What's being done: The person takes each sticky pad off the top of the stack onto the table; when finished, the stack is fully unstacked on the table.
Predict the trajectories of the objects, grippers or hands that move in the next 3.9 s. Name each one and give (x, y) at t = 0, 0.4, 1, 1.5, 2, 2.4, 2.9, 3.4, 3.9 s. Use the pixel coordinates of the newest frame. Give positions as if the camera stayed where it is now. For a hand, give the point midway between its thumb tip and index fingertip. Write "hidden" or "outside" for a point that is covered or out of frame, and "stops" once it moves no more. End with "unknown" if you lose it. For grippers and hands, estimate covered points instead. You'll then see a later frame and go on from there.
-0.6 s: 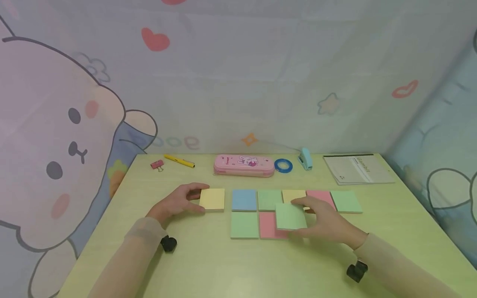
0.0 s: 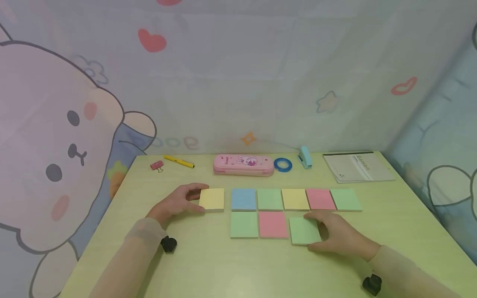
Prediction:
right hand: (300, 226) (303, 226) (303, 222) (302, 221) (302, 220) (302, 220) (276, 195) (226, 187) (214, 191)

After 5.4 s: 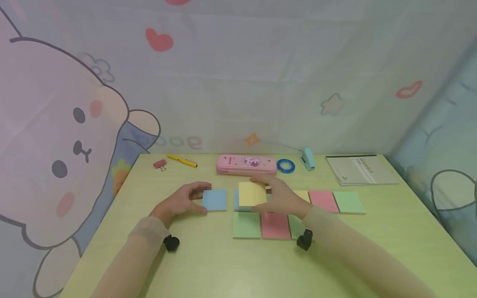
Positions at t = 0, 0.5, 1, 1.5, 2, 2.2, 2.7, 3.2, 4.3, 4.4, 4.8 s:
yellow sticky note pad: (253, 195) (293, 207) (325, 213) (339, 221) (340, 231) (340, 231) (336, 228) (336, 226) (340, 225) stops
right hand: (248, 190) (286, 204) (314, 210) (326, 217) (328, 225) (334, 224) (332, 223) (331, 222) (305, 197) (292, 192) (244, 185)

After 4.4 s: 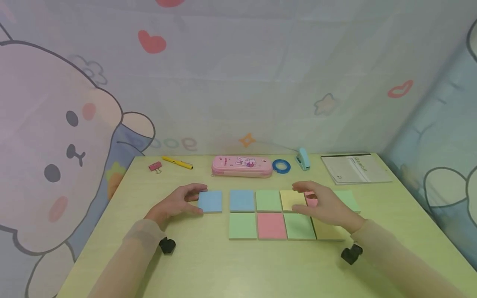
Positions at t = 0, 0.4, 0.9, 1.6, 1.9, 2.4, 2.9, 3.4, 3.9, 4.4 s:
blue sticky note pad: (211, 201) (211, 201) (211, 201) (209, 201) (210, 199) (231, 192) (296, 197) (340, 208) (359, 224) (361, 230)
right hand: (287, 193) (240, 186) (216, 192) (211, 196) (212, 194) (230, 188) (290, 195) (332, 206) (349, 219) (352, 224)

